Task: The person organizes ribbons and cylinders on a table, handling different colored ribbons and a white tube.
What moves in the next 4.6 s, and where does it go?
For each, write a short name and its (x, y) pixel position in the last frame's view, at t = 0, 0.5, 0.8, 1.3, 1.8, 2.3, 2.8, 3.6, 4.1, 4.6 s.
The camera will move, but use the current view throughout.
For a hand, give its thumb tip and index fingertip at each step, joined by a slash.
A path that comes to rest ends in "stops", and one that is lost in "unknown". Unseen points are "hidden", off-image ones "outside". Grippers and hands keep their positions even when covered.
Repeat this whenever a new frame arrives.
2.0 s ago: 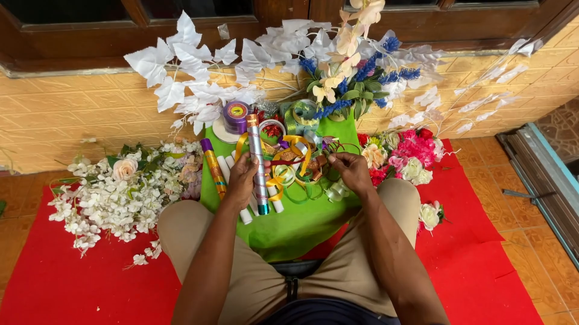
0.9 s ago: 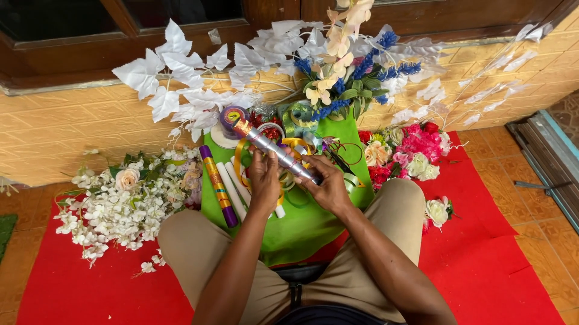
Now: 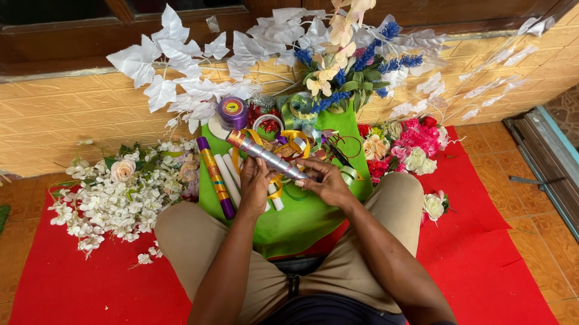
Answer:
silver ribbon-wrapped tube: (269, 158) (271, 162) (270, 163) (274, 174) (278, 175) (279, 174) (278, 174) (265, 173) (261, 169) (260, 161)
dark red ribbon: (266, 164) (266, 164) (266, 164) (266, 164) (266, 164) (266, 164) (266, 164) (283, 162) (287, 154) (297, 147)
left hand: (260, 159)/(261, 144) (283, 172)/(266, 151) (281, 170)/(267, 154) (272, 169)/(273, 160) (288, 181)/(281, 164) (296, 181)/(286, 168) (292, 180)/(283, 166) (278, 174)/(270, 167) (274, 168)/(265, 159) (265, 153)/(263, 146)
right hand: (297, 185)/(297, 161) (296, 185)/(297, 162) (295, 183)/(296, 162) (314, 165)/(309, 159) (303, 173)/(300, 162) (295, 183)/(291, 168) (295, 182)/(291, 169) (315, 164)/(311, 159) (349, 139)/(342, 133) (343, 131)/(341, 128)

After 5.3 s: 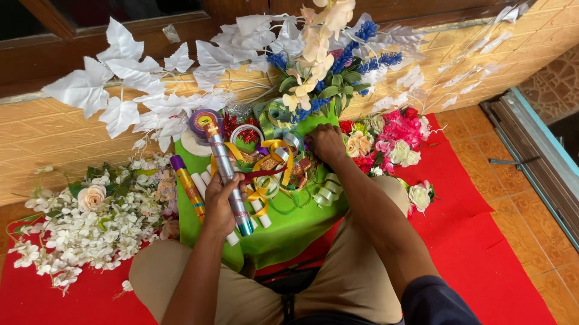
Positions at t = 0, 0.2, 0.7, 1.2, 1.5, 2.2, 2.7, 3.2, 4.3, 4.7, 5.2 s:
silver ribbon-wrapped tube: (229, 181) (227, 180) (226, 184) (234, 184) (239, 184) (245, 187) (233, 185) (186, 181) (240, 183) (242, 184) (251, 186)
pink glitter ribbon: hidden hidden (314, 131) (319, 140) (302, 154) (270, 168) (261, 169) (228, 164) (260, 167) (268, 166) (269, 168)
dark red ribbon: (260, 173) (258, 173) (257, 181) (262, 184) (267, 182) hidden hidden (235, 195) stops
silver satin ribbon: (290, 140) (290, 140) (290, 140) (292, 147) (288, 158) (277, 186) (274, 217) stops
left hand: (239, 175)/(234, 169) (238, 173)/(233, 169) (233, 175)/(228, 167) (235, 176)/(237, 165) (245, 179)/(246, 168) (260, 182)/(255, 177) (250, 182)/(241, 172) (196, 172)/(189, 166) (258, 182)/(248, 172) (258, 183)/(249, 175) (270, 187)/(259, 178)
right hand: (309, 141)/(311, 139) (312, 135)/(312, 134) (325, 127)/(324, 125) (335, 139)/(335, 134) (305, 159)/(302, 151) (260, 212)/(252, 211) (266, 208)/(256, 206) (294, 179)/(288, 176) (265, 193)/(259, 180) (293, 169)/(290, 167) (288, 179)/(282, 176)

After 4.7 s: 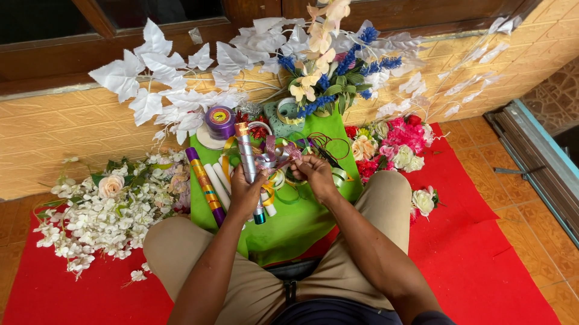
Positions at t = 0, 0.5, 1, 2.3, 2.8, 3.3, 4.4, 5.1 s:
silver ribbon-wrapped tube: (250, 172) (258, 174) (261, 173) (252, 173) (247, 171) (223, 165) (218, 164) (210, 163)
pink glitter ribbon: (274, 157) (275, 159) (277, 170) (277, 166) (274, 161) (252, 157) (249, 159) (245, 161)
left hand: (265, 171)/(257, 165) (275, 175)/(265, 167) (278, 179)/(266, 162) (269, 171)/(260, 167) (264, 169)/(254, 163) (238, 159)/(230, 156) (233, 159)/(224, 154) (226, 157)/(216, 152)
right hand: (297, 161)/(295, 160) (292, 170)/(287, 168) (275, 195)/(276, 174) (310, 161)/(295, 153) (314, 156)/(301, 143) (328, 147)/(319, 140) (288, 184)/(285, 179) (307, 168)/(303, 163)

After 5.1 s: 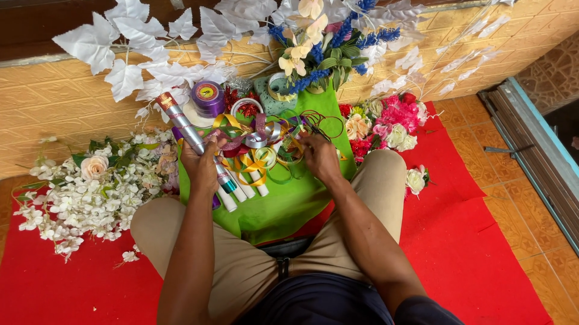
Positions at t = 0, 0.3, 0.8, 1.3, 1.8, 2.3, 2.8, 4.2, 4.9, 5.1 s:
silver ribbon-wrapped tube: (198, 144) (201, 144) (200, 144) (203, 145) (204, 146) (207, 146) (213, 148) (236, 96) (218, 143) (246, 139)
pink glitter ribbon: (235, 143) (235, 142) (235, 142) (236, 143) (235, 143) (237, 143) (238, 142) (254, 115) stops
copper glitter ribbon: (296, 147) (297, 145) (299, 141) (300, 141) (308, 126) (316, 124) (317, 125) (309, 126) (307, 114) (266, 125)
dark red ribbon: (235, 152) (235, 152) (235, 152) (235, 152) (235, 152) (263, 145) (270, 142) (268, 142) (268, 136) hidden
left hand: (215, 138)/(204, 133) (217, 140)/(206, 133) (217, 140)/(206, 133) (222, 141)/(211, 134) (223, 142)/(212, 135) (227, 143)/(215, 136) (233, 145)/(221, 137) (245, 114)/(238, 96) (240, 144)/(224, 135) (271, 147)/(253, 131)
right hand: (301, 149)/(296, 144) (298, 158)/(297, 147) (307, 143)/(303, 136) (306, 144)/(302, 141) (314, 132)/(313, 119) (328, 125)/(328, 112) (323, 126)/(324, 114) (321, 127)/(319, 112) (322, 113)/(318, 99) (280, 122)/(274, 107)

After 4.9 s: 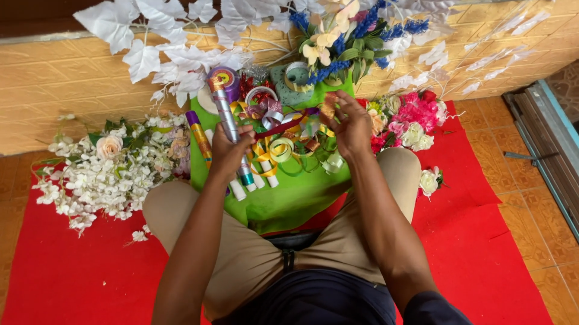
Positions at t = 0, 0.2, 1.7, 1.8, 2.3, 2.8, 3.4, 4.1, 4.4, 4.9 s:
silver ribbon-wrapped tube: (232, 132) (260, 129) (201, 121) (202, 120) (205, 122) (225, 124) (253, 112) (283, 122) (268, 115) (257, 122)
purple satin ribbon: (310, 112) hidden (310, 96) (307, 93) (341, 59) (330, 76) (316, 86) (309, 93) (329, 96) (342, 95)
pink glitter ribbon: (266, 108) (266, 108) (266, 108) (266, 108) (266, 108) (266, 108) hidden hidden (290, 116) (287, 135)
copper glitter ribbon: (328, 107) (284, 118) (299, 144) stops
dark red ribbon: (282, 127) hidden (243, 142) (243, 142) (243, 142) (248, 119) (246, 130) (243, 142) stops
silver satin ribbon: (274, 120) hidden (256, 123) (255, 121) (257, 120) hidden hidden hidden hidden hidden
left hand: (254, 134)/(238, 123) (285, 139)/(268, 121) (225, 118)/(209, 114) (225, 117)/(210, 113) (228, 119)/(212, 115) (244, 127)/(229, 121) (273, 116)/(263, 108) (299, 132)/(282, 111) (284, 123)/(267, 107) (273, 120)/(258, 112)
right hand: (340, 107)/(336, 92) (295, 113)/(290, 98) (331, 91)/(325, 87) (337, 83)/(332, 78) (365, 59)/(364, 54) (350, 74)/(344, 67) (333, 86)/(330, 79) (331, 97)/(322, 91) (352, 100)/(344, 94) (365, 97)/(359, 94)

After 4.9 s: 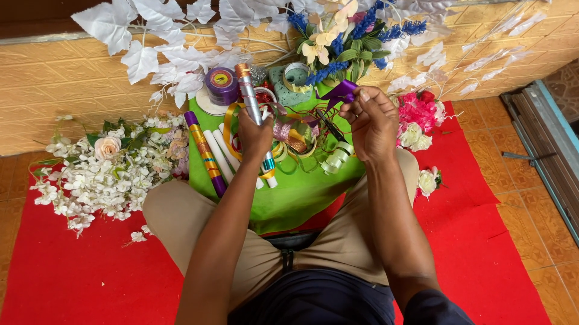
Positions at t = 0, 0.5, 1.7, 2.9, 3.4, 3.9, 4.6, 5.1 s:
silver ribbon-wrapped tube: (256, 121) (282, 117) (254, 116) (244, 121) (195, 145) (195, 156) stops
purple satin ribbon: (340, 93) (326, 98) (341, 96) (341, 100) (330, 114) (328, 118) (321, 120) (312, 114)
dark red ribbon: (242, 141) (243, 141) hidden (266, 118) (247, 137) stops
left hand: (272, 119)/(257, 111) (304, 125)/(280, 101) (271, 121)/(258, 110) (253, 111)/(247, 108) (202, 135)/(197, 136) (203, 151)/(192, 154) (198, 149)/(188, 155) (207, 153)/(190, 151)
right hand: (364, 95)/(357, 93) (353, 104)/(343, 97) (366, 99)/(360, 95) (363, 103)/(359, 98) (348, 113)/(343, 106) (344, 116)/(339, 109) (333, 120)/(332, 111) (316, 132)/(318, 119)

